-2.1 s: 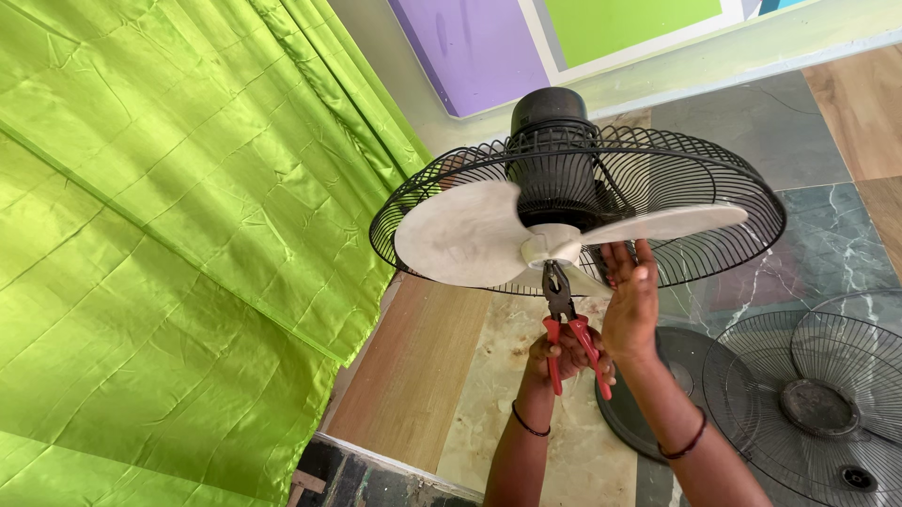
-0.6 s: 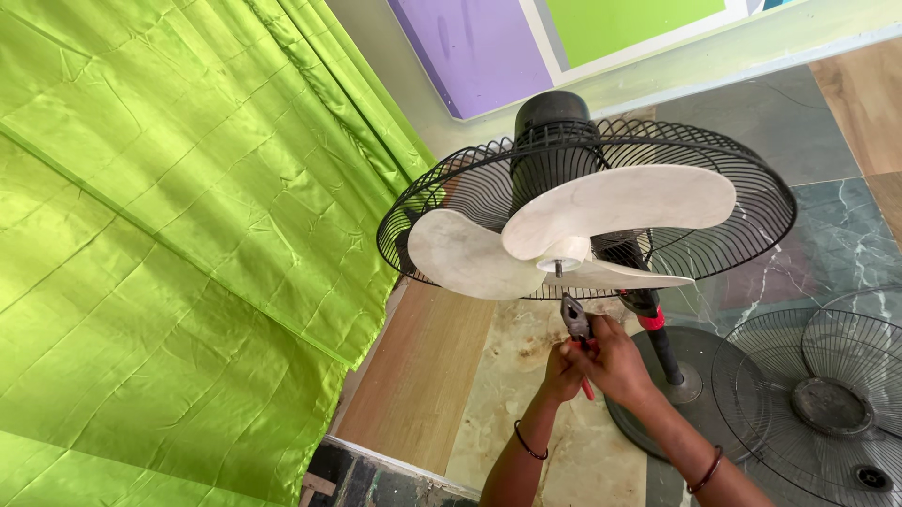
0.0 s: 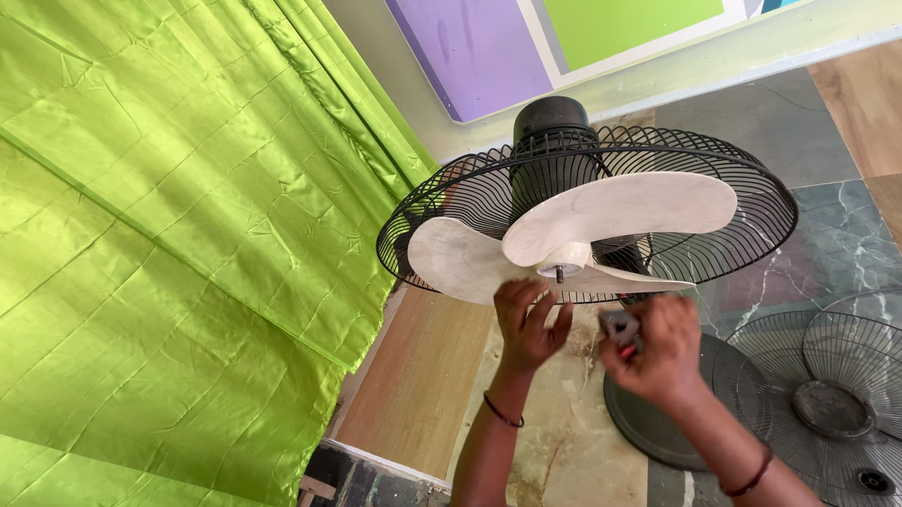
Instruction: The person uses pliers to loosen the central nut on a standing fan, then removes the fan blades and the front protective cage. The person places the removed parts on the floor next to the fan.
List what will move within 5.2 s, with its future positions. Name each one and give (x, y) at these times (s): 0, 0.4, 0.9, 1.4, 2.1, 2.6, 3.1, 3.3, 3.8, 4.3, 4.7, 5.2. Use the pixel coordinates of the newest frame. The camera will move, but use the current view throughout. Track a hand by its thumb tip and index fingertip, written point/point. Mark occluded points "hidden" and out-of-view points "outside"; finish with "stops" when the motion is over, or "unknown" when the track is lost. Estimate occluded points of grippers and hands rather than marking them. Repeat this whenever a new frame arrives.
red-handled pliers: (622, 332) (630, 291) (658, 307) (642, 330) (689, 439) (725, 436) (771, 432) stops
black pedestal fan with rear cage: (567, 182) (567, 182) (567, 182) (567, 182) (567, 182) (567, 182) (567, 182) (567, 182) (567, 182) (581, 212) (591, 218) (580, 217)
left hand: (570, 303)/(554, 295) (563, 276)/(559, 269) (544, 269)/(530, 241) (564, 266)/(534, 241) (586, 290)/(527, 271) (716, 408)/(707, 392) (679, 386)/(688, 377) (655, 389)/(663, 373) (620, 389)/(622, 376) (582, 328)/(566, 314) (561, 268)/(570, 246) (548, 271)/(556, 254)
right hand: (611, 333)/(635, 319) (628, 302)/(640, 278) (643, 310)/(647, 303) (632, 330)/(646, 318) (665, 419)/(674, 415) (728, 423)/(751, 416) (682, 374)/(677, 368) (645, 370)/(644, 361) (617, 316)/(605, 290) (615, 308)/(607, 288) stops

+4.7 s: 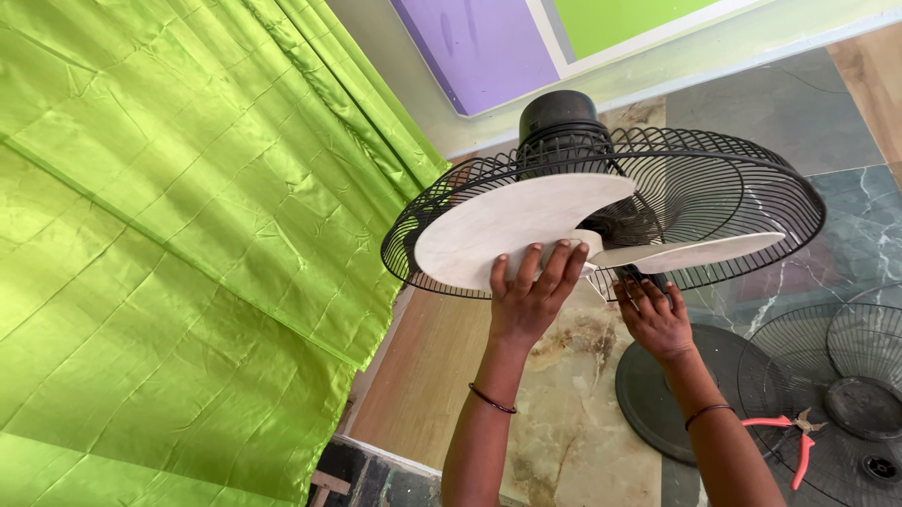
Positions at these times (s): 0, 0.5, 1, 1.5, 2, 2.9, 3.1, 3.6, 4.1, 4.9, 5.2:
white three-blade fan propeller: (571, 251) (573, 260) (573, 254) (572, 261) (574, 264) (575, 269) (575, 272) (575, 284) (569, 283) (580, 281) (586, 304)
black pedestal fan with rear cage: (602, 218) (590, 214) (596, 215) (575, 212) (571, 184) (578, 191) (578, 200) (578, 211) stops
left hand: (571, 267)/(580, 244) (558, 269)/(565, 252) (567, 251)/(587, 249) (585, 272)/(556, 257) (597, 273)/(516, 270) (608, 281)/(516, 268) (602, 283)/(528, 269) (597, 296)/(531, 272) (592, 295)/(522, 266) (465, 308)/(425, 286) (459, 322)/(432, 306)
right hand: (630, 299)/(621, 282) (629, 304)/(618, 284) (626, 303)/(616, 283) (627, 302)/(619, 289) (632, 303)/(621, 288) (636, 301)/(622, 284) (634, 303)/(622, 287) (628, 306)/(623, 290) (621, 374)/(617, 365) (684, 306)/(676, 294) (692, 334)/(685, 319)

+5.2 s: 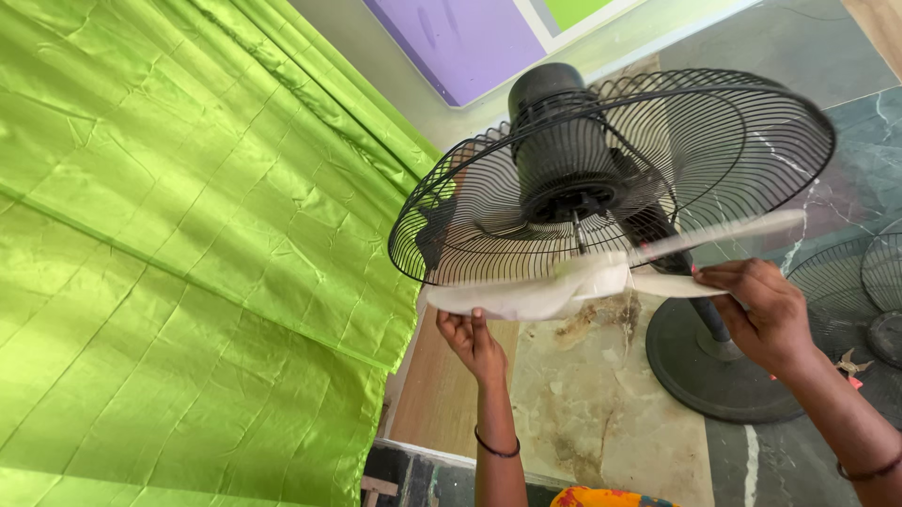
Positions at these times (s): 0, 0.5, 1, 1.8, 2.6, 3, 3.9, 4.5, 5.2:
white three-blade fan propeller: (602, 276) (653, 307) (700, 310) (727, 323) (750, 285) (764, 300) (815, 308) (877, 296) outside
left hand: (478, 313)/(449, 301) (550, 355)/(519, 333) (622, 361)/(610, 335) (669, 388)/(671, 370) (675, 409)/(645, 370) (695, 422)/(665, 376) (726, 435)/(688, 382) (760, 432)/(715, 371) (787, 415)/(738, 358)
right hand: (713, 291)/(704, 277) (762, 334)/(756, 317) (798, 351)/(811, 368) (820, 388)/(817, 370) (824, 372)/(820, 362) (836, 379)/(831, 362) (872, 390)/(871, 375) outside outside

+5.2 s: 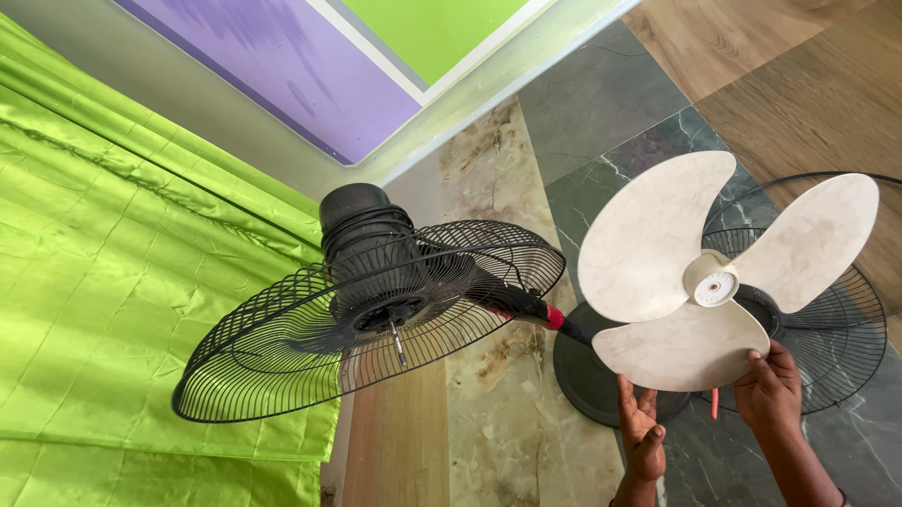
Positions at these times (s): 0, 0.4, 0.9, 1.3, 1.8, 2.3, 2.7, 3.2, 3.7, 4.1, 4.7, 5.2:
white three-blade fan propeller: (710, 280) (713, 273) (721, 261) (731, 262) (747, 282) (752, 312) (756, 324) (767, 328) stops
black pedestal fan with rear cage: (389, 299) (389, 299) (389, 299) (389, 299) (389, 299) (389, 299) (389, 299) (389, 299) (381, 306) (386, 301) (382, 304) (367, 309)
left hand: (661, 422)/(620, 372) (667, 408)/(627, 362) (671, 382)/(638, 343) (682, 364)/(653, 331) (684, 331)/(669, 312) (705, 359)/(688, 337) (702, 373)/(688, 341) (616, 338)/(585, 311) (520, 320)/(479, 309) (540, 298)/(493, 289) (545, 305)/(491, 287) (540, 302)/(487, 284)
right hand: (757, 348)/(759, 334) (756, 340)/(759, 328) (756, 332)/(757, 320) (761, 330)/(764, 312) (759, 329)/(764, 316) (757, 352)/(771, 337) (751, 336)/(761, 334) (665, 296)/(666, 287) (526, 316)/(523, 288) (539, 305)/(534, 295) (546, 324)/(542, 315) (566, 325)/(558, 287)

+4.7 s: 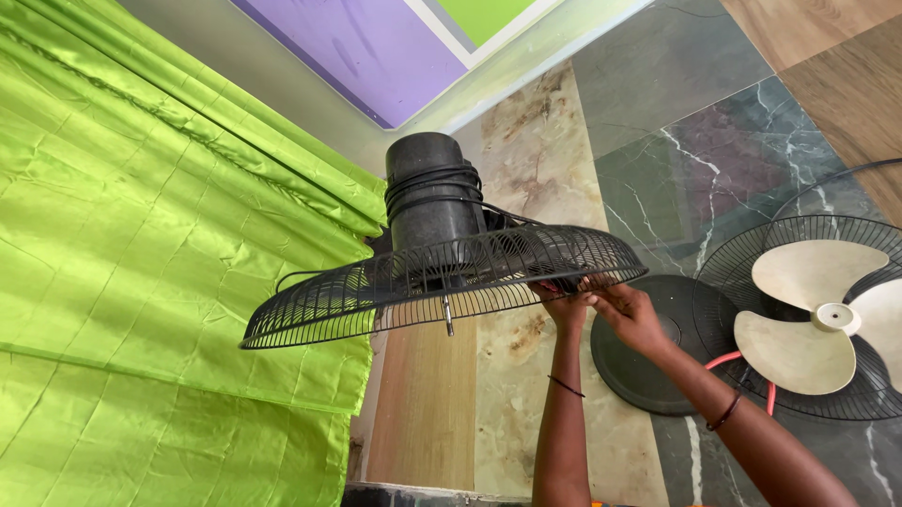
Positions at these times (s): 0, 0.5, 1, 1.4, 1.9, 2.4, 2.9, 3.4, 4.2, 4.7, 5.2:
black pedestal fan with rear cage: (445, 265) (440, 262) (429, 263) (428, 258) (426, 254) (426, 258) (428, 257) (432, 236) (434, 244) (436, 247) (449, 251)
left hand: (593, 283)/(535, 262) (588, 279)/(532, 258) (586, 284)/(550, 257) (587, 286)/(572, 264) (584, 288)/(547, 266) (563, 296)/(520, 292) (586, 290)/(554, 270) (587, 278)/(566, 256) (546, 335)/(515, 306) (599, 329)/(558, 297) (591, 330)/(564, 302)
right hand: (595, 301)/(591, 292) (622, 301)/(614, 263) (594, 311)/(607, 276) (580, 303)/(588, 279) (581, 304)/(600, 286) (605, 301)/(613, 272) (555, 290)/(552, 242) (545, 287)/(565, 240) (541, 285)/(566, 243) (552, 281)/(565, 242) (564, 299)/(568, 260)

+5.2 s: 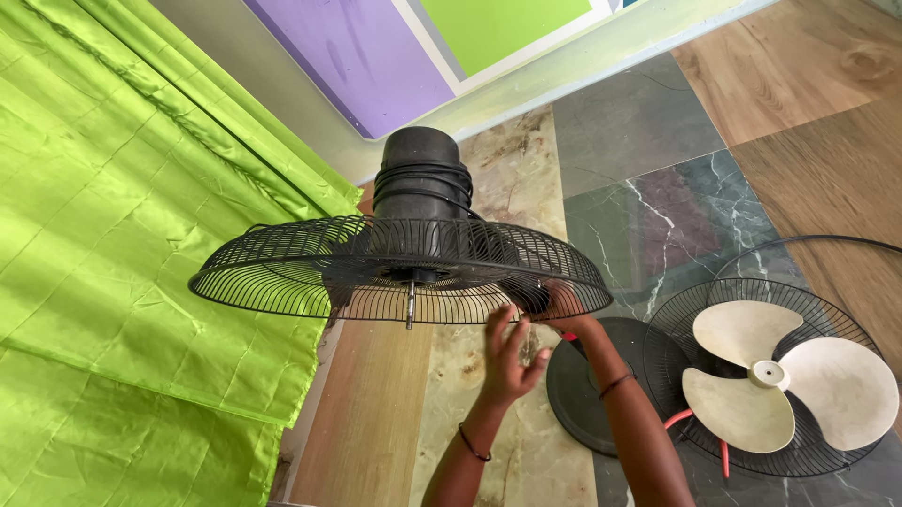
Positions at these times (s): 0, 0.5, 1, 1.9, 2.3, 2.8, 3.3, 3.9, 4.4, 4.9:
left hand: (544, 348)/(523, 317) (426, 307)/(392, 292) (414, 291)/(394, 275) (424, 274)/(397, 268) (426, 271)/(386, 268) (410, 273)/(387, 269) (434, 276)/(395, 267) (435, 279)/(395, 277) (441, 276)/(397, 275) (442, 283)/(398, 289)
right hand: (523, 319)/(533, 281) (530, 346)/(547, 331) (499, 317)/(484, 291) (507, 323)/(492, 292) (513, 320)/(493, 293) (512, 320)/(494, 292) (522, 319)/(503, 293) (523, 323)/(506, 301) stops

